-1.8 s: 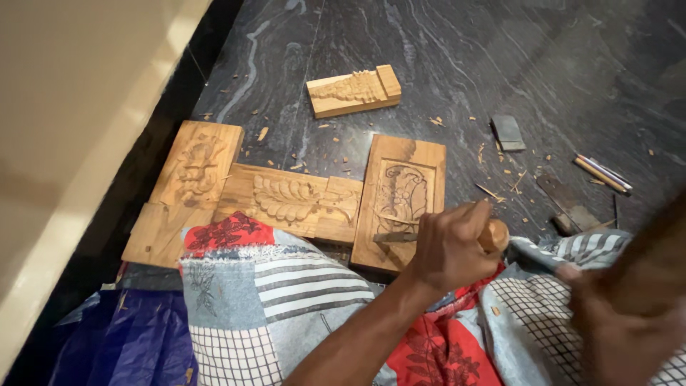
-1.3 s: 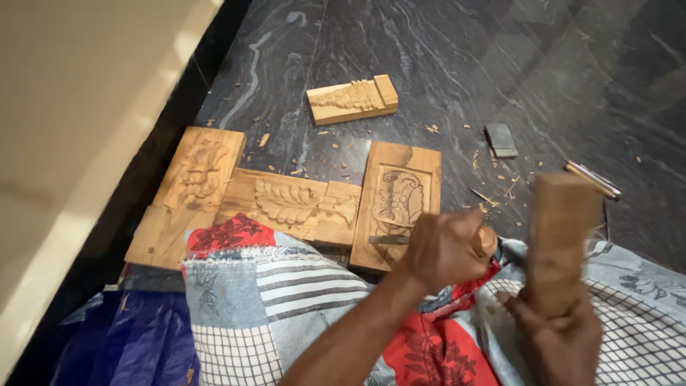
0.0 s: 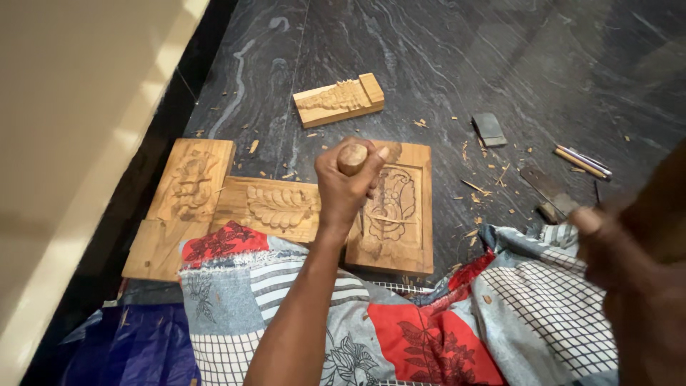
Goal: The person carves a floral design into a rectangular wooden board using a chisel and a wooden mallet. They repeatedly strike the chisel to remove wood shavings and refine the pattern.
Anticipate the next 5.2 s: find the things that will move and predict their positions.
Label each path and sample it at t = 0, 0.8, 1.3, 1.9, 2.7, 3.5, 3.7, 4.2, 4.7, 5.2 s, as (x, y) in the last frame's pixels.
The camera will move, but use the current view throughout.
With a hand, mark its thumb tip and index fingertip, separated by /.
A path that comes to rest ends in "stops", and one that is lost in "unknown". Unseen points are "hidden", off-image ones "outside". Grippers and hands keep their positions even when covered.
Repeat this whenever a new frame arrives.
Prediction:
wooden-handled chisel: (355, 172) (372, 175) (326, 168) (368, 125) (400, 126) (442, 181) (434, 182) (431, 182) (428, 184) (441, 191)
wooden block mallet: (656, 225) (594, 102) (479, 184) (434, 206) (453, 202) (575, 158) (577, 161) (518, 168) (509, 174) (550, 164)
left hand: (383, 151)/(377, 158) (396, 165)/(394, 165) (332, 131)/(333, 132) (393, 121)/(382, 109) (428, 106)/(424, 105) (485, 167)/(475, 165) (476, 166)/(468, 164) (469, 166)/(464, 157) (460, 174)/(459, 162) (485, 183)/(484, 183)
right hand: (583, 220)/(589, 231) (499, 160)/(539, 137) (445, 232)/(467, 220) (419, 246)/(437, 229) (428, 235)/(447, 223) (523, 197)/(544, 195) (521, 201)/(542, 203) (509, 213)/(540, 198) (493, 221)/(520, 202) (516, 210)/(544, 191)

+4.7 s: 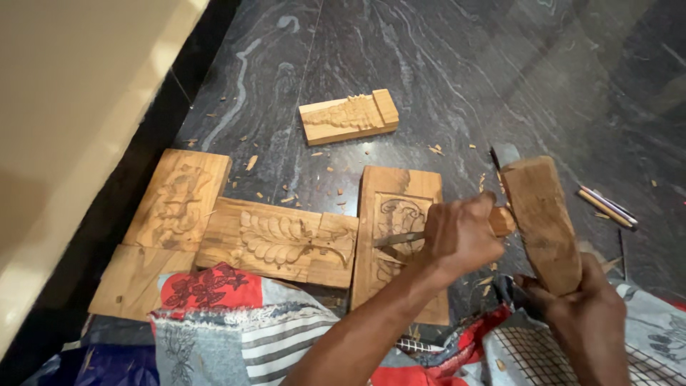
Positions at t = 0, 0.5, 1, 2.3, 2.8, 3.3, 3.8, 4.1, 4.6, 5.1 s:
wooden-handled chisel: (448, 232) (465, 245) (451, 236) (465, 225) (448, 219) (439, 209) (438, 215) (459, 207) (442, 208) (446, 211)
wooden block mallet: (542, 228) (593, 223) (594, 223) (630, 235) (618, 229) (592, 216) (552, 216) (598, 220) (576, 221) (573, 222)
left hand: (487, 226)/(487, 211) (520, 243)/(518, 243) (498, 229)/(494, 220) (524, 220)/(520, 221) (481, 215)/(488, 206) (480, 200)/(473, 195) (473, 206)/(473, 197) (517, 202)/(502, 212) (486, 197)/(480, 194) (485, 204)/(484, 199)
right hand: (519, 282)/(552, 262) (546, 271)/(580, 251) (541, 269)/(571, 255) (558, 268)/(574, 275) (548, 266)/(573, 270) (523, 251)/(560, 237) (509, 261)/(541, 253) (534, 261)/(562, 257) (524, 267)/(556, 250) (523, 265)/(559, 251)

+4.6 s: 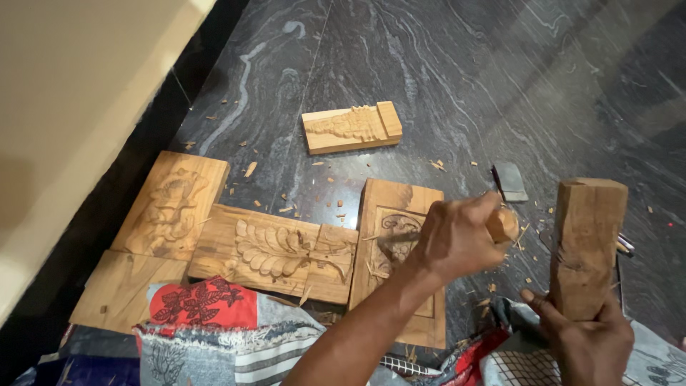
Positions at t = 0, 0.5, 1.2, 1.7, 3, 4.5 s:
wooden-handled chisel: (450, 232) (454, 235) (449, 232) (451, 227) (453, 227) (480, 240)
wooden block mallet: (586, 253) (583, 253) (588, 251) (635, 257) (570, 226) (612, 229)
left hand: (497, 223)/(492, 220) (495, 230)/(495, 225) (498, 219)/(493, 221) (502, 220)/(490, 215) (503, 210)/(483, 233) (558, 247)/(540, 250)
right hand: (531, 296)/(564, 281) (529, 295)/(567, 281) (531, 293)/(567, 281) (550, 278)/(588, 265) (523, 273)/(566, 250) (555, 279)/(580, 262)

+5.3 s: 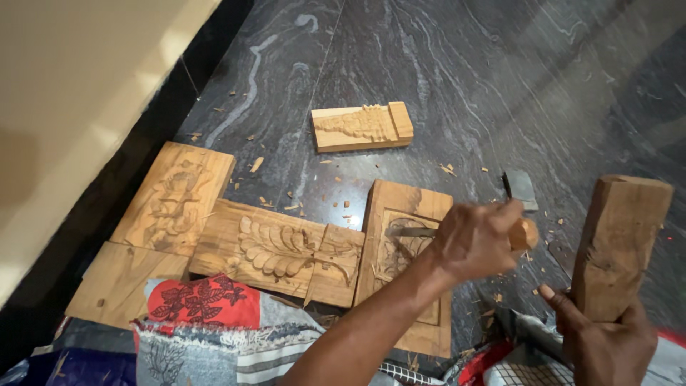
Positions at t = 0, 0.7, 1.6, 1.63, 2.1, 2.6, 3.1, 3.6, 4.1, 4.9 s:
wooden-handled chisel: (465, 233) (454, 220) (450, 226) (450, 226) (477, 225) (471, 209) (462, 198) (457, 193) (457, 193) (472, 217)
wooden block mallet: (618, 253) (557, 232) (552, 239) (553, 239) (620, 255) (620, 253) (639, 254) (651, 266) (554, 190) (648, 223)
left hand: (495, 230)/(505, 227) (506, 215)/(500, 211) (501, 215)/(498, 216) (498, 216)/(496, 217) (537, 226)/(524, 240) (519, 204)/(514, 195) (502, 196)/(503, 181) (503, 186)/(499, 170) (501, 181)/(499, 170) (513, 210)/(516, 204)
right hand: (548, 291)/(578, 293) (519, 280)/(568, 260) (525, 292)/(572, 272) (527, 290)/(572, 274) (550, 291)/(590, 289) (556, 292)/(590, 289) (564, 290)/(608, 291) (581, 269)/(608, 272) (530, 244)/(574, 220) (576, 262)/(613, 269)

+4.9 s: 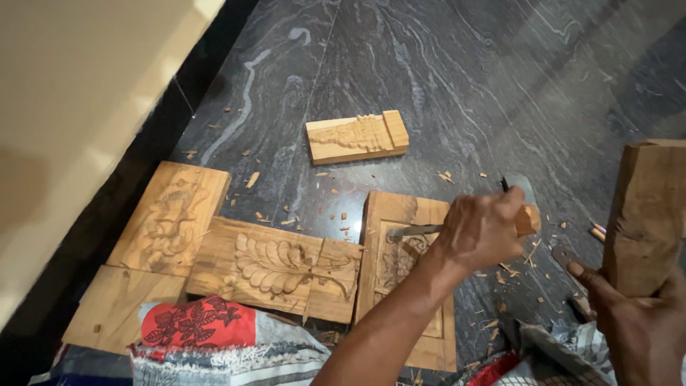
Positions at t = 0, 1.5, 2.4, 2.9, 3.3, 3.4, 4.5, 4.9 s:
wooden-handled chisel: (466, 226) (454, 211) (448, 218) (472, 217) (451, 213) (451, 211) (452, 221) (450, 222)
wooden block mallet: (647, 225) (634, 224) (592, 213) (637, 220) (644, 222) (638, 216) (640, 211) (615, 218)
left hand: (507, 218)/(510, 212) (504, 197)/(493, 190) (495, 211)/(493, 198) (522, 209)/(519, 210) (493, 203)/(494, 192) (493, 202)/(492, 191) (498, 209)/(498, 202) (489, 217)/(491, 200)
right hand: (576, 268)/(615, 274) (564, 274)/(598, 299) (535, 258)/(569, 243) (564, 261)/(603, 265) (574, 280)/(585, 251) (566, 254)/(612, 246) (567, 256)/(611, 253) (543, 266)/(588, 256)

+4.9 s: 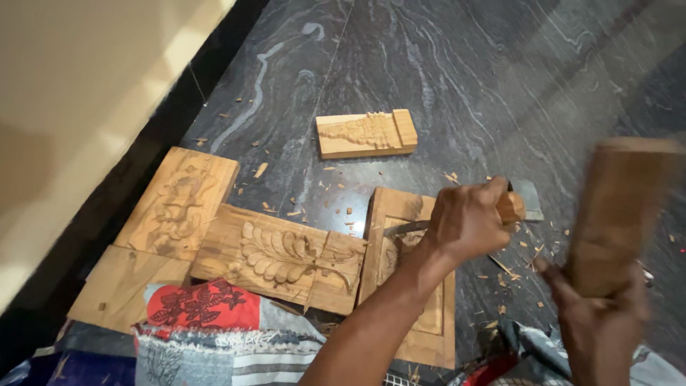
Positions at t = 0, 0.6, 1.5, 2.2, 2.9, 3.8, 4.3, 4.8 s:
wooden-handled chisel: (456, 220) (386, 240) (438, 245) (387, 254) (286, 249) (275, 246) (329, 227) (272, 274)
wooden block mallet: (618, 223) outside outside outside outside outside stops
thin metal carving tool: hidden outside outside outside hidden (621, 300) outside outside
left hand: (495, 216)/(498, 199) (408, 186)/(407, 189) (458, 194)/(459, 193) (423, 245)/(422, 238) (327, 278)/(324, 257) (300, 259)/(298, 230) (342, 205)/(339, 164) (460, 323)/(472, 294)
right hand: (545, 266)/(589, 258) (539, 317)/(563, 312) (473, 322)/(484, 337) (470, 328)/(502, 326) (467, 316)/(493, 306) (613, 315)/(610, 304) (587, 291)/(593, 288) (588, 285)/(582, 270)

